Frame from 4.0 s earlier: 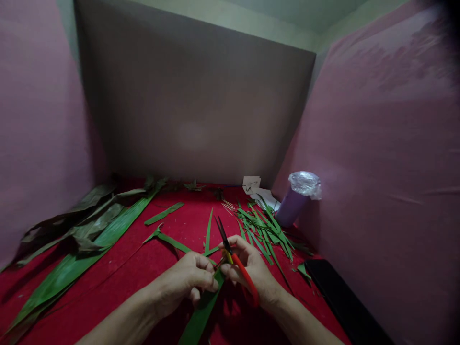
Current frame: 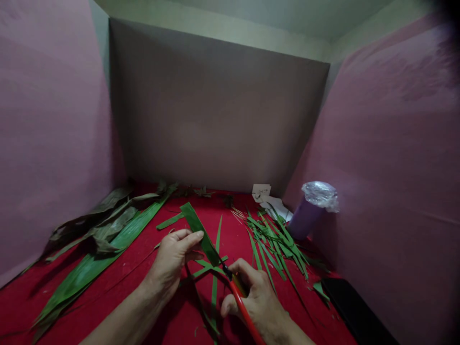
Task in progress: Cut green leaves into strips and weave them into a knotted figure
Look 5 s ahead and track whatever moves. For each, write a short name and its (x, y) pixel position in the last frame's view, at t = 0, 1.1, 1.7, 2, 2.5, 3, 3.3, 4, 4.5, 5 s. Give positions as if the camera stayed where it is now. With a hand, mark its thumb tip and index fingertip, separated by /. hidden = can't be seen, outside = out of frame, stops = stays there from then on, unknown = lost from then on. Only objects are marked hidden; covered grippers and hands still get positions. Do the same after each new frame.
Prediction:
wide green leaf strip: (201, 234) (201, 235) (205, 238) (205, 238) (207, 241) (209, 243) (209, 243) (212, 247) (216, 252) (217, 252)
left hand: (205, 232)/(203, 240) (207, 234)/(204, 242) (210, 237)/(208, 246) (210, 236)/(208, 246) (211, 238)/(210, 247) (212, 239)/(210, 250) (212, 241)/(209, 252) (216, 244)/(211, 254) (218, 249)/(213, 260) (219, 249)/(213, 261)
right hand: (223, 307)/(231, 288) (229, 306)/(231, 287) (229, 299)/(232, 290) (229, 302)/(229, 286) (228, 299)/(232, 289) (227, 303)/(231, 286) (230, 294)/(230, 287) (224, 299)/(231, 288) stops

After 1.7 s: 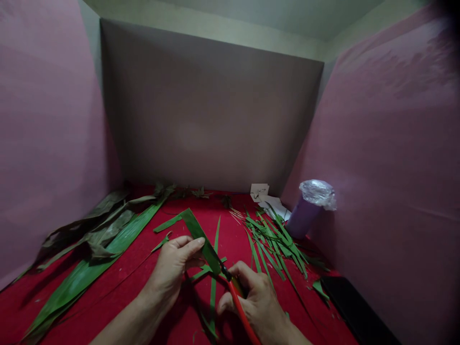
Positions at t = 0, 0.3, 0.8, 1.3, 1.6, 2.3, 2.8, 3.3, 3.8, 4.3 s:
wide green leaf strip: (201, 241) (201, 240) (204, 243) (206, 246) (206, 246) (209, 250) (213, 254) stops
left hand: (206, 239)/(205, 248) (206, 238)/(204, 248) (208, 240)/(207, 249) (209, 242)/(207, 252) (209, 243)/(206, 255) (213, 246)/(208, 256) (215, 252)/(210, 262) (216, 252)/(210, 264) (216, 253)/(212, 261) (206, 238)/(204, 245)
right hand: (227, 302)/(230, 292) (227, 305)/(227, 289) (227, 302)/(230, 292) (225, 306)/(229, 289) (228, 297)/(228, 290) (222, 302)/(228, 291) (223, 305)/(227, 287) (222, 302)/(227, 290) (220, 296)/(226, 289) (219, 300)/(227, 293)

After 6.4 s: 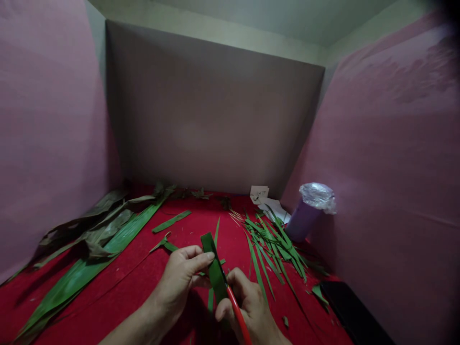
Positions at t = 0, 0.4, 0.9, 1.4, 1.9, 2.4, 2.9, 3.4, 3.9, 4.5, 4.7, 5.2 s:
scissors with red and yellow handles: (228, 287) (228, 287) (234, 278) (243, 257) (246, 267) stops
wide green leaf strip: (215, 268) (214, 268) (223, 292) (213, 275) (219, 286) (223, 292) (221, 272) (222, 275) (228, 276) (225, 276) (225, 278) (224, 280)
left hand: (214, 253)/(209, 262) (214, 253)/(210, 263) (225, 269)/(216, 279) (213, 250)/(205, 258) (217, 259)/(211, 268) (224, 269)/(218, 277) (225, 269)/(225, 270) (225, 270)/(225, 273) (226, 271)/(232, 276) (230, 272)/(229, 280) stops
right hand: (216, 303)/(228, 300) (213, 302)/(227, 297) (226, 290)/(227, 283) (249, 265)/(241, 252) (234, 290)/(218, 276) (232, 296)/(216, 299) (227, 288)/(223, 281) (230, 275)/(231, 286) (233, 272)/(233, 282) (231, 274)/(231, 286) stops

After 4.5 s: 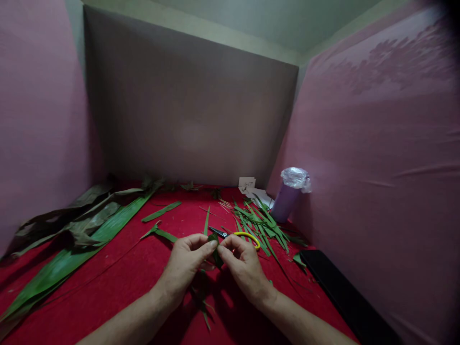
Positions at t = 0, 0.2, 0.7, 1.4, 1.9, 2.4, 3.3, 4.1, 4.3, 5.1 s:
wide green leaf strip: (215, 247) (215, 248) (214, 250) (210, 240) (208, 238) (208, 233) (205, 230) (209, 232) (208, 230) (212, 245)
left hand: (219, 241)/(218, 250) (219, 241)/(218, 249) (218, 241)/(216, 248) (212, 231)/(209, 236) (209, 230)/(206, 233) (210, 230)/(208, 234) (201, 225)/(200, 228) (206, 227)/(206, 232) (205, 227)/(206, 231) (210, 245)/(218, 247)
right hand: (221, 246)/(220, 257) (220, 246)/(220, 257) (220, 245)/(220, 258) (228, 250)/(230, 258) (218, 229)/(219, 248) (205, 244)/(212, 248) (205, 239)/(212, 239) (214, 238)/(215, 244) (215, 235)/(217, 242) (217, 243)/(215, 250)

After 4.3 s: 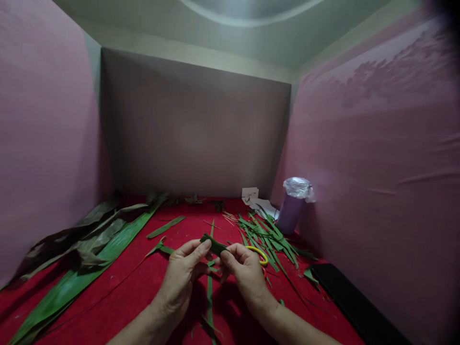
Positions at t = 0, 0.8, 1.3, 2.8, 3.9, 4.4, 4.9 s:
scissors with red and yellow handles: (252, 250) (252, 250) (252, 250) (252, 250) (238, 242) (224, 265) (223, 268)
wide green leaf strip: (214, 245) (219, 261) (221, 254) (219, 268) (205, 255) (204, 254) (205, 258)
left hand: (212, 242)/(212, 246) (218, 261)/(225, 263) (223, 259)/(221, 257) (223, 256)/(220, 258) (207, 242)/(204, 243) (204, 239)/(200, 242) (206, 243)/(202, 245)
right hand: (222, 250)/(224, 257) (224, 259)/(223, 266) (223, 255)/(225, 263) (224, 256)/(227, 268) (241, 250)/(238, 235) (220, 277)/(223, 269) (224, 279)/(220, 269)

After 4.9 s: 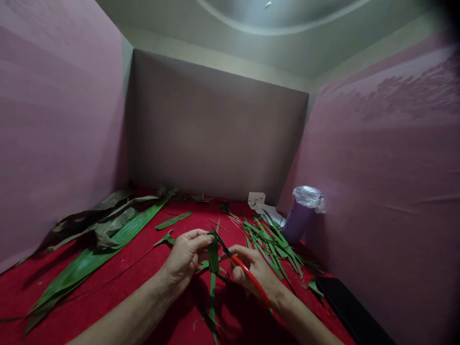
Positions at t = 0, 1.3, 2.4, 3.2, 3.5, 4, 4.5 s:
scissors with red and yellow handles: (234, 260) (232, 260) (251, 247) (259, 249) stops
wide green leaf strip: (213, 252) (212, 252) (218, 251) (227, 253) (227, 251) (225, 266) (231, 255)
left hand: (215, 238)/(211, 239) (214, 238)/(212, 241) (218, 239)/(217, 240) (223, 244)/(226, 247) (223, 244)/(224, 250) (227, 253)/(221, 258) (224, 262)/(220, 266)
right hand: (233, 273)/(226, 264) (225, 272)/(228, 268) (255, 250)/(254, 250) (230, 259)/(224, 262) (225, 258)/(224, 261) (242, 236)/(222, 260) (242, 254)/(243, 255)

